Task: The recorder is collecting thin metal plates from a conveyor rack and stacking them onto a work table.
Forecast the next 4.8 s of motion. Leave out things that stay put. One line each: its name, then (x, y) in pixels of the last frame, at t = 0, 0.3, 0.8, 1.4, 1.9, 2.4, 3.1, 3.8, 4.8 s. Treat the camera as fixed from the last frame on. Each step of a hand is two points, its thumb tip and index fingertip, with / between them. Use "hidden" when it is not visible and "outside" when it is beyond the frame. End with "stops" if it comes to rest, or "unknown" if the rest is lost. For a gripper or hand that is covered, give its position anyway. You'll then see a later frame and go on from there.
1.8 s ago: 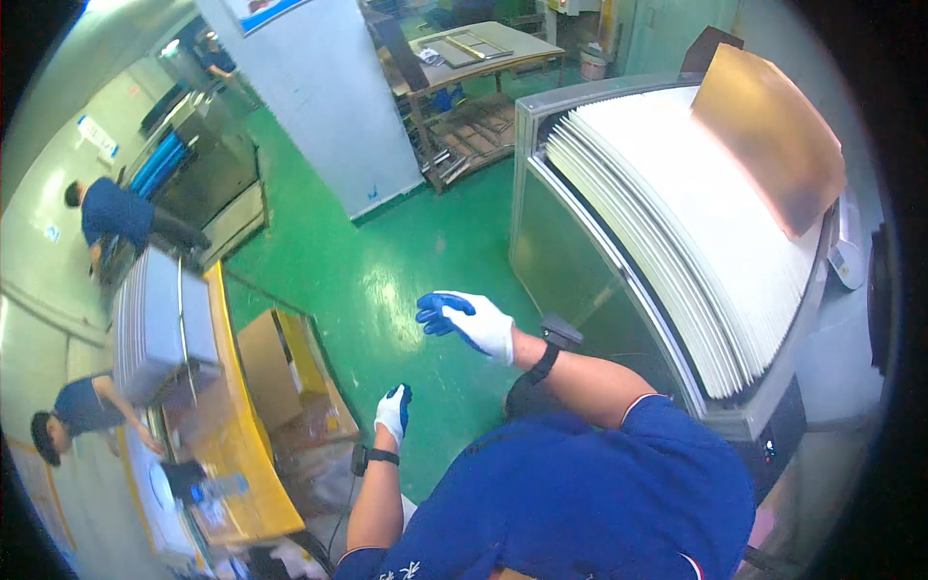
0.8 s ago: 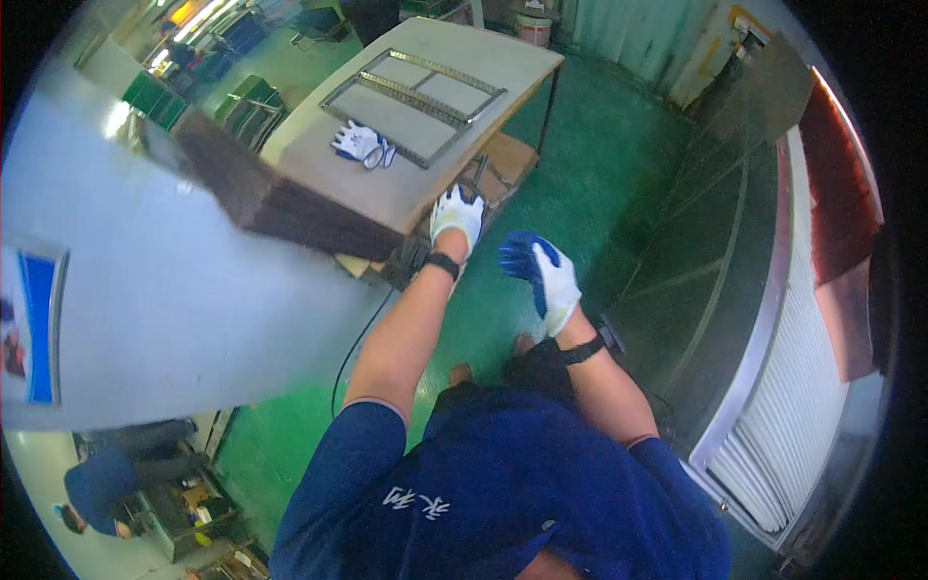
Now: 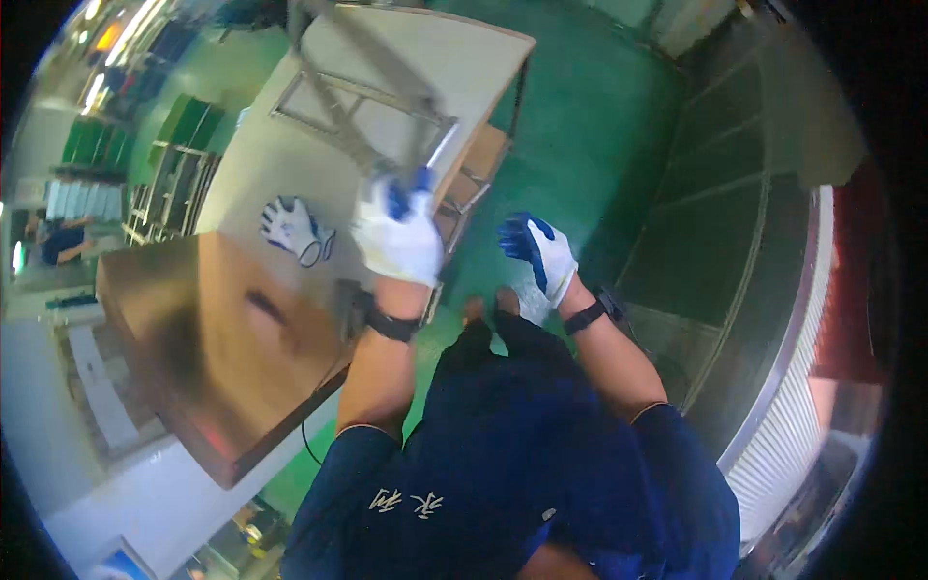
rectangular metal frame: (365, 84) (609, 214) hidden hidden hidden hidden hidden hidden hidden
thick stack of copper plates: (848, 341) (848, 341) (848, 341) (848, 341) (847, 377) (847, 407) (839, 410) (818, 443) (770, 443)
left hand: (410, 177)/(400, 178) (576, 268)/(572, 255) (445, 243)/(436, 236) (743, 209)/(747, 200) unknown
right hand: (534, 223)/(516, 223) (589, 279)/(579, 277) (596, 313)/(594, 314) (783, 292)/(785, 275) (807, 515)/(810, 504) unknown

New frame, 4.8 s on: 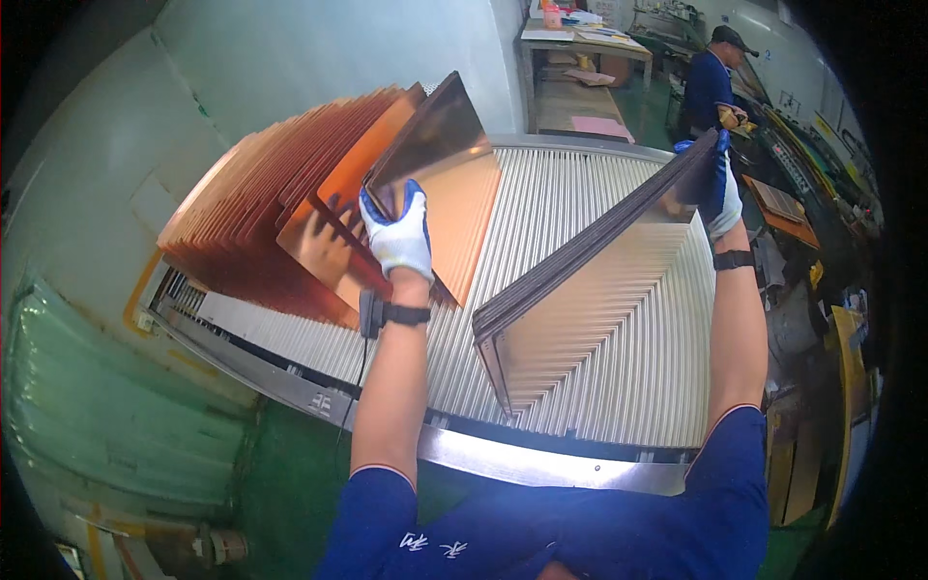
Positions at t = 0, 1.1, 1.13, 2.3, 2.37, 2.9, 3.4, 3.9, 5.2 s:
thick stack of copper plates: (594, 283) (538, 266) (537, 270) (604, 272) (599, 271) (543, 260) (599, 269) (620, 260) (655, 285)
left hand: (414, 191)/(373, 190) (426, 384)/(438, 326) (426, 399)/(440, 347) (361, 196)/(317, 197) (356, 186)/(320, 187) (348, 183)/(343, 196) (454, 339)/(430, 278) (301, 257)/(268, 248) (314, 184)/(275, 204)
right hand: (725, 141)/(694, 140) (701, 141)/(682, 146) (701, 141)/(682, 144) (713, 149)/(687, 143) (710, 149)/(685, 141) (697, 144)/(681, 145) (711, 147)/(692, 140) (730, 154)/(703, 137) (733, 167)/(707, 155)

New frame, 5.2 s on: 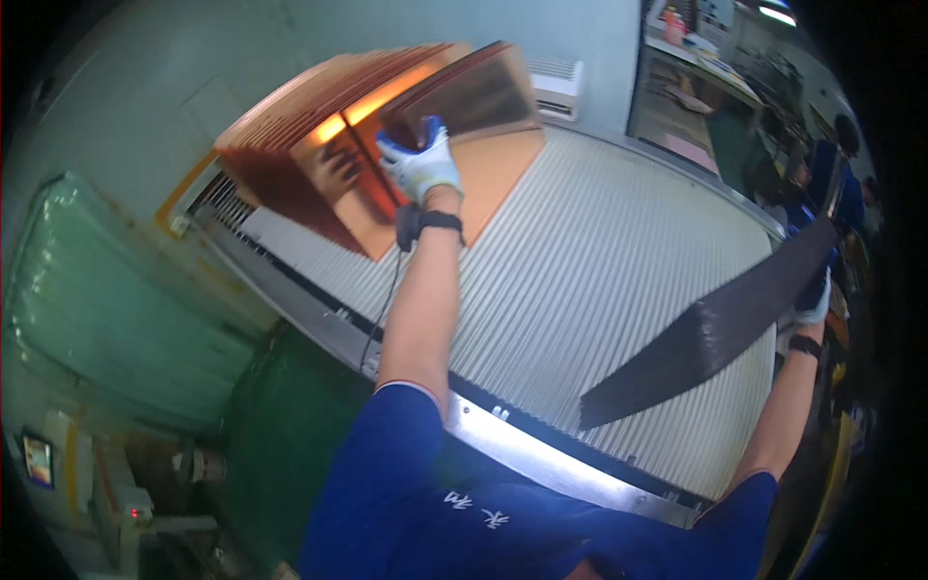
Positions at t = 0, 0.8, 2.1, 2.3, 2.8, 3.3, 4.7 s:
thick stack of copper plates: (710, 331) (696, 353) (690, 281) (685, 284) (751, 322) (746, 363) outside
left hand: (435, 123)/(382, 131) (465, 62)/(443, 80) (524, 283)/(550, 240) (521, 291)/(544, 248) (527, 367)/(546, 337) (664, 325)/(671, 283) (746, 516)/(766, 492)
right hand: (824, 260)/(807, 239) (824, 268)/(807, 247) (792, 219)/(779, 203) (790, 215)/(778, 200) (834, 305)/(824, 301) (819, 364)/(806, 354) outside

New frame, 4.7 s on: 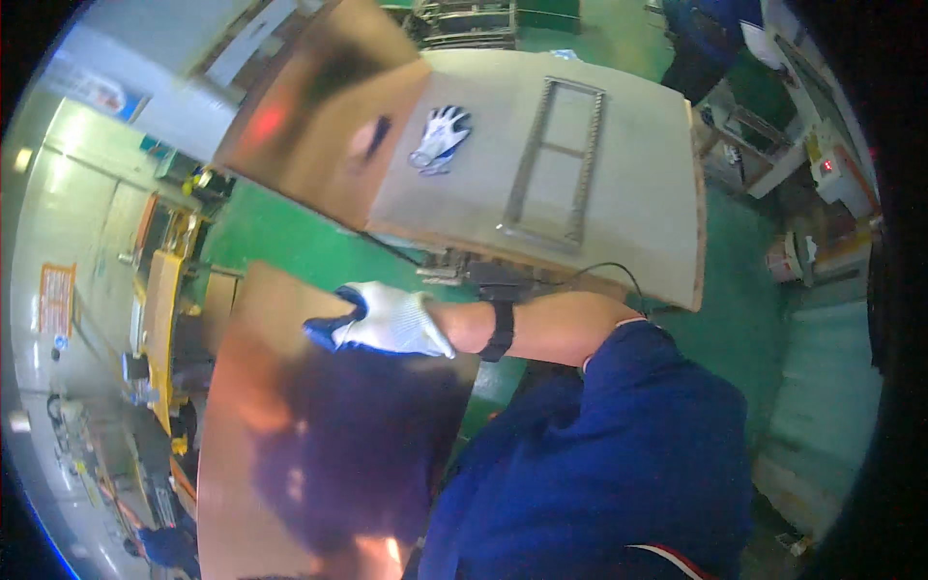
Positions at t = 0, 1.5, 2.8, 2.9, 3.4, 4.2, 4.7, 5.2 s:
thick stack of copper plates: (334, 428) (571, 158) (571, 158) hidden hidden hidden hidden hidden
left hand: (254, 560)/(244, 554) (450, 155)/(435, 142) (761, 396)/(760, 403) (781, 391)/(769, 410) (812, 432)/(790, 458) unknown
right hand: (322, 333)/(320, 306) (686, 187)/(680, 194) (774, 432)/(768, 416) (777, 439)/(774, 424) (757, 500)/(756, 487) outside outside outside

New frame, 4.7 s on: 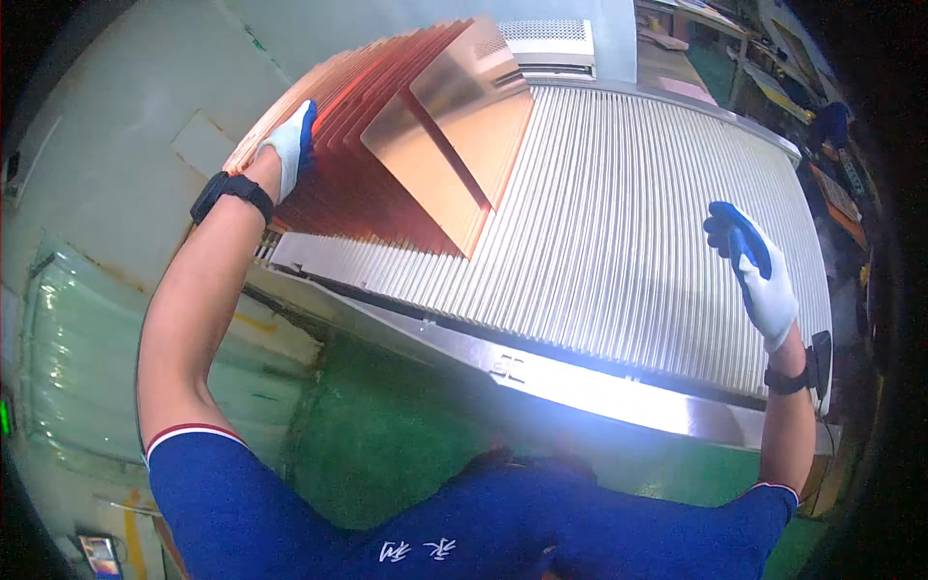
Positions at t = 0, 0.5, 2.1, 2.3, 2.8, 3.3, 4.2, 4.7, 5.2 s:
stack of copper plates: (435, 145) (424, 131) (439, 137) (450, 123) (662, 196) (664, 180) (756, 233) (793, 521) outside
left hand: (300, 106)/(306, 130) (314, 95)/(324, 123) (422, 50)/(420, 48) (416, 36)/(424, 20) (633, 135)/(640, 108) (607, 95)/(617, 98) (599, 138)/(594, 112) unknown
right hand: (732, 247)/(718, 208) (682, 207)/(667, 174) (400, 5)/(420, 31) outside (639, 45)/(672, 82) (821, 124)/(800, 114) unknown

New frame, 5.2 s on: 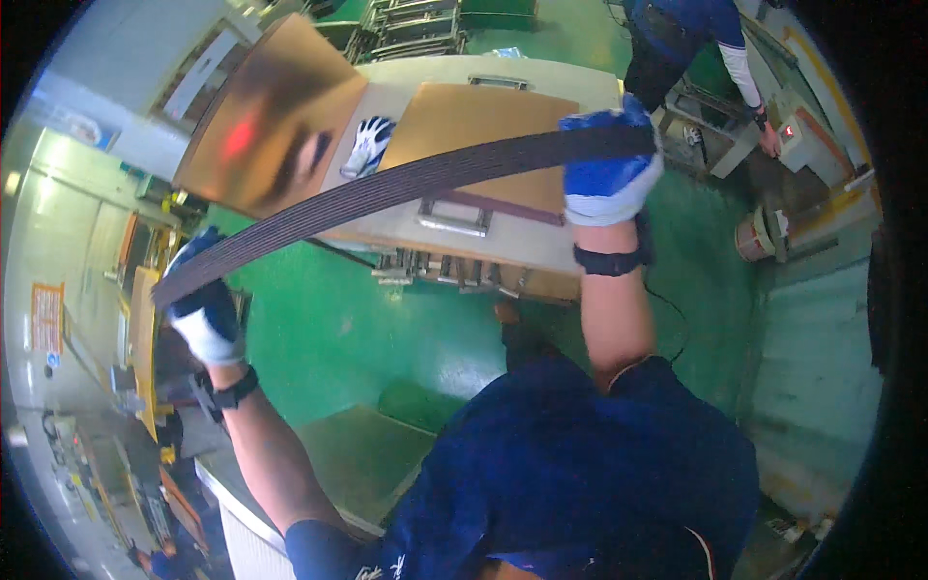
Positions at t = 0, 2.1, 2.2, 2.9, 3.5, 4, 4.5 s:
stack of copper plates: (399, 188) (490, 153) (505, 160) (509, 158) (491, 151) stops
pair of white and blue work gloves: (368, 146) (368, 146) (368, 146) (368, 146) (368, 146) (384, 142) (418, 61)
left hand: (197, 270)/(197, 247) (474, 93)/(473, 83) (497, 95)/(492, 87) (547, 112)/(529, 121) (398, 172)/(405, 151) (399, 162)/(380, 139) (432, 69)/(429, 40)
right hand: (647, 126)/(620, 100) (535, 245)/(565, 197) (518, 241)/(541, 192) (543, 235)/(544, 205) (573, 192)/(572, 199) (604, 228)/(603, 227) (639, 283)/(638, 279)

